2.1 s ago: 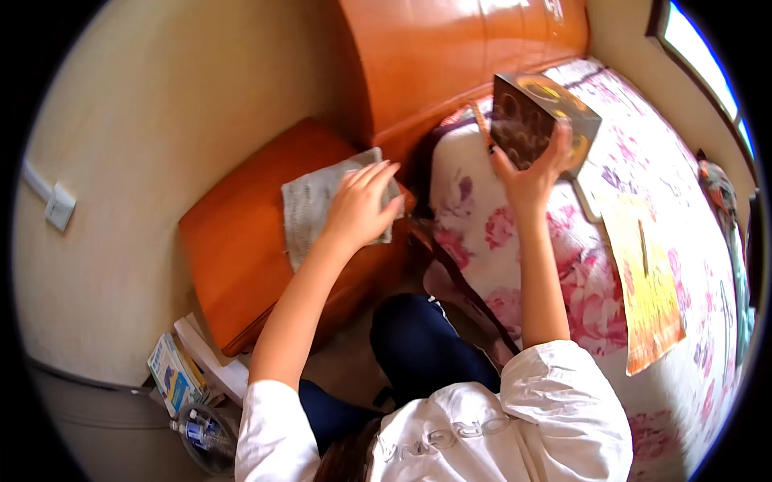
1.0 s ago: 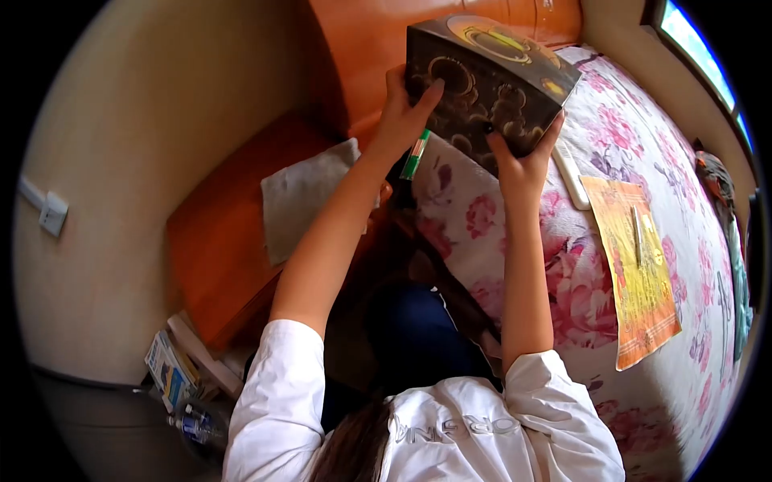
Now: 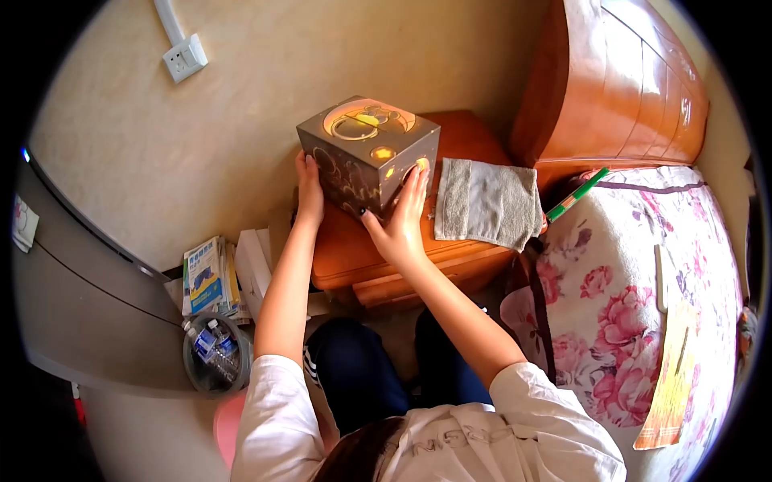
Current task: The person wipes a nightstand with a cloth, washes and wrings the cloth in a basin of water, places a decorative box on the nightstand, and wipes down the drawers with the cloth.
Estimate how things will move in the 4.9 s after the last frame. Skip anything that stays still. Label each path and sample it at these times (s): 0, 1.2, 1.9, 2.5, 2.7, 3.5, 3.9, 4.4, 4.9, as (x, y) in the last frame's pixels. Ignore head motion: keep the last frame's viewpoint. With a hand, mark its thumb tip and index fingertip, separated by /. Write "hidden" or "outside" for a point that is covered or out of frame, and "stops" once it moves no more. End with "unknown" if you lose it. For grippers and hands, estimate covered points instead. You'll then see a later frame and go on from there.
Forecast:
dark decorative box with moon design: (368, 154) (407, 140) (392, 136) (503, 128) (617, 185) (645, 232) (645, 232) (645, 232) (653, 233)
left hand: (309, 155)/(310, 144) (341, 123)/(358, 123) (379, 152)/(345, 137) (467, 139)/(453, 112) (596, 188)/(585, 144) (516, 261)/(512, 214) (306, 352)/(279, 333) (488, 248)/(469, 205) (637, 220)/(622, 195)
right hand: (367, 215)/(419, 169) (400, 220)/(428, 158) (428, 148)/(439, 120) (543, 171)/(568, 136) (635, 225)/(655, 209) (573, 275)/(605, 254) (377, 298)/(373, 268) (624, 258)/(659, 264) (671, 276)/(677, 273)

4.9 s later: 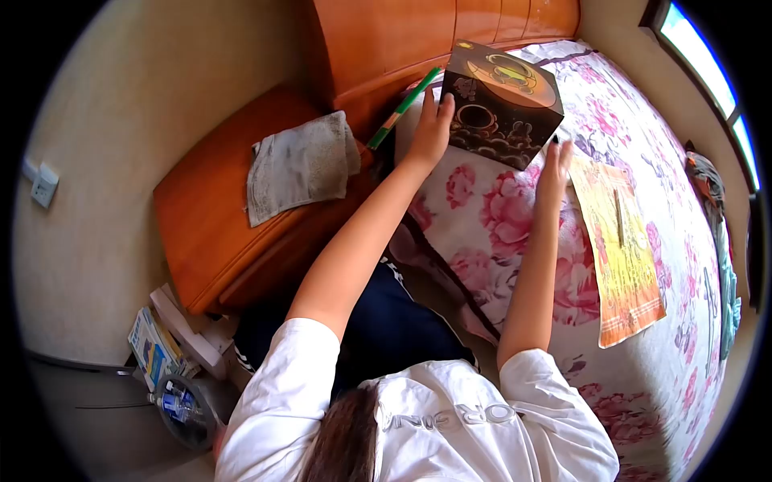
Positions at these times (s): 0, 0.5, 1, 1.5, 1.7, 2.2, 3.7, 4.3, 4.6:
dark decorative box with moon design: (501, 105) (417, 84) (154, 165) stops
long thin green packet: (403, 108) (403, 108) (403, 108) (403, 108) (403, 108) (401, 108) (236, 122) stops
left hand: (455, 99)/(437, 83) (344, 96)/(337, 78) (116, 203)/(118, 202) (135, 195)/(137, 191) (139, 201)/(132, 197) (209, 238)/(191, 210) (188, 159)/(170, 158) (235, 142)/(225, 135) (233, 137)/(224, 133)
right hand: (550, 142)/(563, 137) (464, 113)/(469, 100) (168, 163)/(170, 137) (171, 156)/(175, 131) (177, 162)/(190, 128) (383, 132)/(401, 139) (291, 81)/(291, 81) (256, 110)/(264, 97) (241, 130)/(250, 114)

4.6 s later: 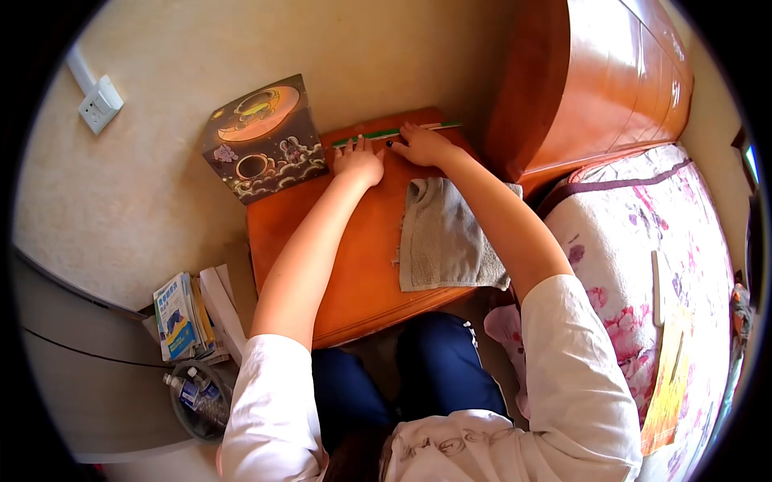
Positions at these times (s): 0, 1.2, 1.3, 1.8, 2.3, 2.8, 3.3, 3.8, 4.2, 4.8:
gray cloth: (452, 235) (464, 243) (473, 242) (493, 333) (447, 366) (499, 307) (453, 313) (415, 335) (482, 325) (451, 342)
long thin green packet: (392, 133) (389, 174) (389, 174) (389, 174) (389, 174) (389, 174) (389, 174) (389, 174) hidden hidden
left hand: (380, 151)/(364, 138) (351, 348)/(338, 317) (366, 369)/(351, 338) (447, 371)/(411, 311) (448, 365)/(446, 326) (422, 350)/(430, 327) (352, 335)/(330, 305) (345, 342)/(332, 310) (322, 355)/(302, 328) (303, 355)/(292, 330)
right hand: (390, 146)/(401, 128) (403, 262)/(432, 227) (408, 248)/(431, 231) (529, 320)/(511, 303) (460, 338)/(467, 323) (485, 297)/(511, 290) (457, 311)/(458, 299) (426, 330)/(419, 316) (450, 313)/(447, 297) (415, 330)/(411, 316)

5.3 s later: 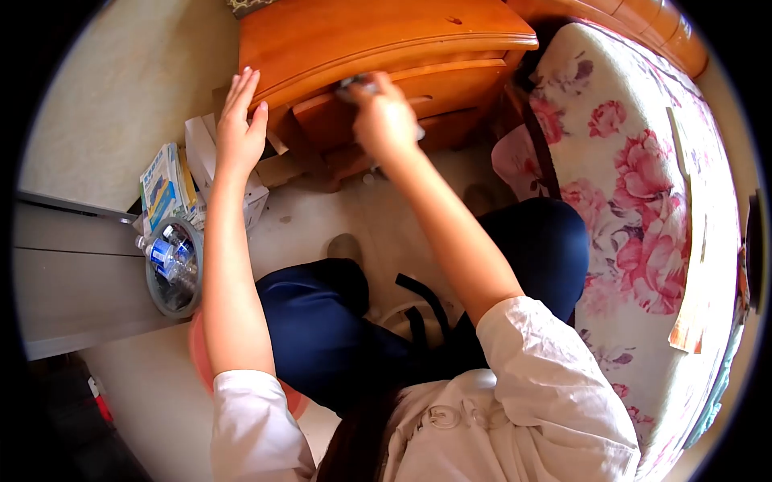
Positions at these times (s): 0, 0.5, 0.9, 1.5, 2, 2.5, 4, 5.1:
gray cloth: (365, 108) (306, 144) (349, 131) (424, 118) (427, 111) (427, 113) (354, 102) (321, 149)
left hand: (260, 102)/(256, 71) (250, 103)/(239, 85) (244, 106)/(246, 75) (264, 121)/(263, 83) (278, 111)/(273, 74) (277, 112)/(276, 74) (250, 120)/(266, 81) (240, 132)/(236, 90)
right hand: (369, 110)/(355, 94) (309, 128)/(302, 111) (355, 114)/(341, 95) (420, 129)/(421, 113) (421, 122)/(421, 104) (424, 119)/(425, 102) (323, 129)/(291, 122) (296, 165)/(276, 151)

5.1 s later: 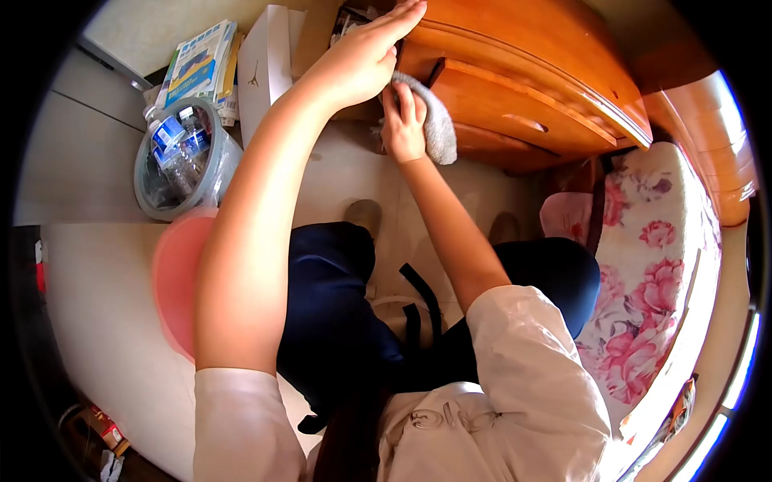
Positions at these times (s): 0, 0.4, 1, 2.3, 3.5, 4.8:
gray cloth: (429, 114) (431, 89) (419, 131) (489, 121) (507, 145) (584, 160)
left hand: (388, 45)/(420, 1) (396, 49)/(427, 4) (395, 47)/(431, 7) (437, 49)/outside (433, 48)/outside unknown
right hand: (391, 114)/(381, 88) (404, 75)/(408, 53) (398, 146)/(382, 128) (457, 116)/(472, 101) (527, 144)/(541, 140) (587, 163)/(594, 164)

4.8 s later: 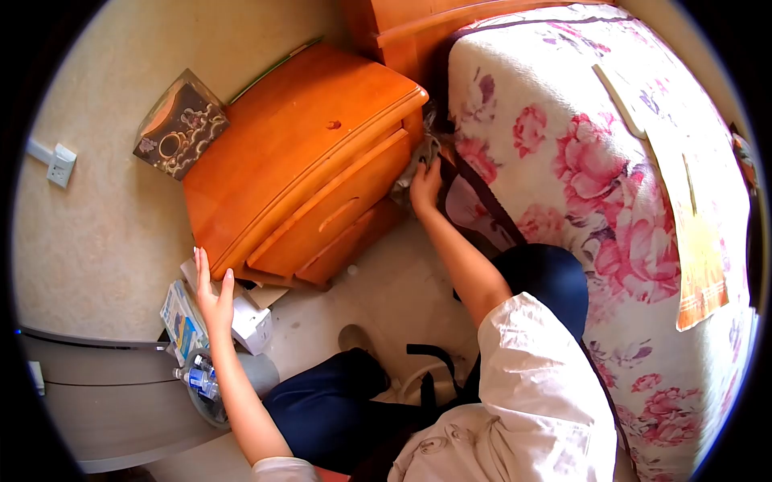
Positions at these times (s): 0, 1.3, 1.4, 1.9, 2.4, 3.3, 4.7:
gray cloth: (420, 160) (376, 219) (367, 224) (308, 275) (371, 226) (359, 250) (353, 256)
right hand: (423, 161)/(432, 151) (368, 231)/(370, 230) (359, 241)/(359, 239) (305, 288)/(305, 288) (374, 221)/(389, 202) (352, 233)/(356, 224) (356, 246)/(362, 237)

